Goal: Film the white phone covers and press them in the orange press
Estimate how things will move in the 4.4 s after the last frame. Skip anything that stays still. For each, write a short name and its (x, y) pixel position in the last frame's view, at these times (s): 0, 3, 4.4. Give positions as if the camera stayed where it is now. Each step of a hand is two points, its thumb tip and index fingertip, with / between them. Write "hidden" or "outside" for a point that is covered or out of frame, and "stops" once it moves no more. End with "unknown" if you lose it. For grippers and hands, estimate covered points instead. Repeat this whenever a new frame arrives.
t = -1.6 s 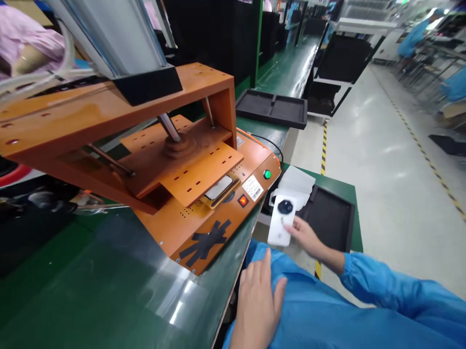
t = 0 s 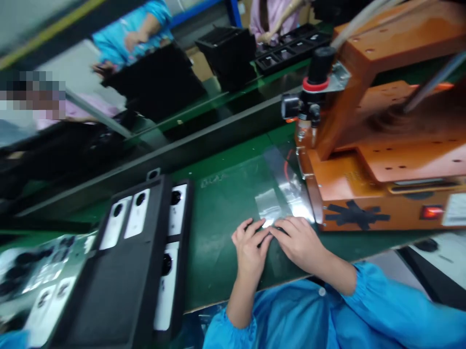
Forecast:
white phone cover: (154, 175) (189, 138) (260, 240)
left hand: (266, 234)/(270, 229) (185, 138)/(180, 129) (280, 273)/(270, 246)
right hand: (277, 235)/(268, 229) (310, 257)/(302, 260) (251, 223)/(251, 227)

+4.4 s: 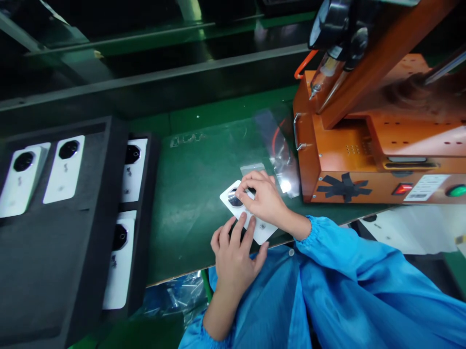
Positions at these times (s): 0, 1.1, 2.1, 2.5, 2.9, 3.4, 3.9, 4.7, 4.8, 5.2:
white phone cover: (406, 159) (406, 159) (406, 159) (406, 159) (414, 155) (368, 223) (360, 245) (407, 246) (415, 265) (401, 240)
white phone cover: (248, 211) (248, 211) (248, 228) (356, 230) outside (405, 149) (399, 151) (411, 161) stops
left hand: (263, 243)/(257, 218) (262, 239)/(255, 219) (247, 253)/(252, 243) unknown
right hand: (238, 193)/(238, 197) (242, 190)/(243, 194) (264, 254)/(252, 242) (406, 286)/(368, 262) outside (425, 163)/(400, 151) (392, 169)/(395, 149) (429, 246)/(428, 224) (396, 284)/(375, 247) (399, 246)/(396, 245)

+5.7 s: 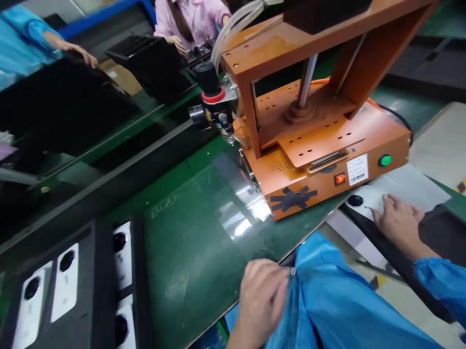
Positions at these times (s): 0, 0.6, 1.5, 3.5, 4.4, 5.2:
white phone cover: (66, 281) (66, 281) (66, 281) outside (237, 254) (235, 253)
small clear film: hidden hidden (219, 214) (248, 255) (209, 226) (217, 243)
left hand: (283, 280)/(291, 272) (214, 238)/(218, 234) (225, 230)/(221, 218) (22, 274)/(2, 267) (253, 280)/(237, 260) (253, 280)/(237, 260)
right hand: (373, 208)/(376, 201) (269, 245)/(261, 243) (224, 225)/(218, 219) (263, 252)/(259, 256) (218, 225)/(218, 230) (219, 236)/(221, 240)

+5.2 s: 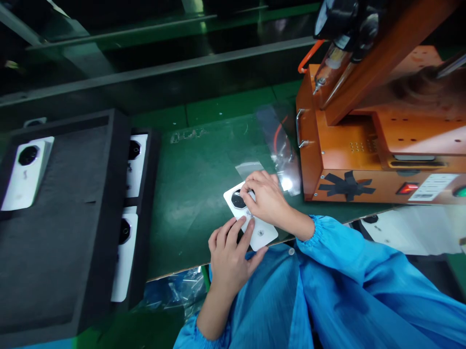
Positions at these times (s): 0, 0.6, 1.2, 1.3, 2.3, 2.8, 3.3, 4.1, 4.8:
white phone cover: (414, 157) (414, 157) (414, 157) (414, 157) (414, 157) (414, 157) (440, 141) (332, 251) (355, 222)
white phone cover: (250, 215) (251, 215) (250, 215) (251, 215) (255, 218) (294, 231) outside (422, 144) (423, 159)
left hand: (260, 245)/(254, 222) (261, 247)/(253, 222) (260, 246)/(254, 221) (260, 246)/(254, 222) (269, 248)/(253, 220) (252, 237)/(251, 211) outside/(456, 135) (321, 251)/(316, 265) (335, 226)/(330, 228)

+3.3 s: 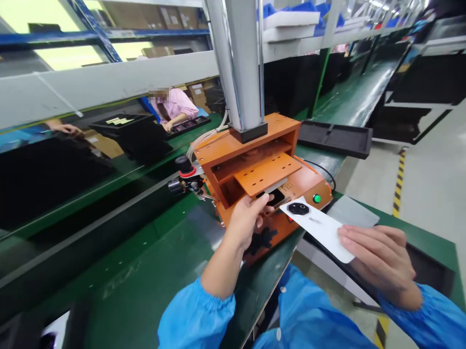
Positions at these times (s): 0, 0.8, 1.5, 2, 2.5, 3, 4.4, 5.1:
white phone cover: (271, 189) (281, 303) (277, 261) (308, 282) (329, 239) (327, 234) stops
white phone cover: (319, 229) (266, 195) (271, 202) stops
small clear film: hidden hidden hidden hidden hidden hidden (200, 298) (213, 320)
left hand: (269, 194)/(265, 191) (263, 315)/(270, 334) (267, 276)/(266, 280) (290, 298)/(297, 304) (297, 331)/(305, 325) (199, 295)/(202, 288) (201, 280)/(180, 255) (68, 259)/(59, 256)
right hand: (347, 244)/(340, 242) (274, 197)/(266, 196) (331, 214)/(322, 202) (322, 286)/(308, 267) (336, 240)/(336, 239) (310, 256)/(305, 252) (210, 297)/(204, 299) (229, 309)/(219, 320)

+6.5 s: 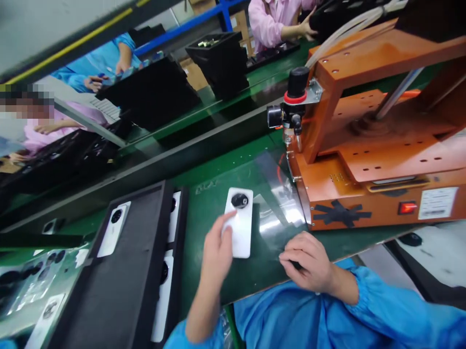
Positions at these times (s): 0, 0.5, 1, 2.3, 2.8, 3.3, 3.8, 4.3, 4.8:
white phone cover: (393, 180) (393, 180) (393, 180) (393, 180) (393, 180) (393, 180) (393, 180) (393, 180) (408, 173)
white phone cover: (238, 222) (267, 254) (261, 248) (268, 249) (314, 256) (393, 268) outside outside outside
small clear film: hidden (250, 224) (248, 234) hidden hidden hidden hidden hidden hidden
left hand: (229, 225)/(235, 211) (272, 288)/(255, 258) (277, 281)/(263, 261) (293, 291)/(272, 258) unknown
right hand: (286, 257)/(283, 258) (257, 218)/(258, 221) (250, 232)/(250, 237) (246, 231)/(253, 229) unknown

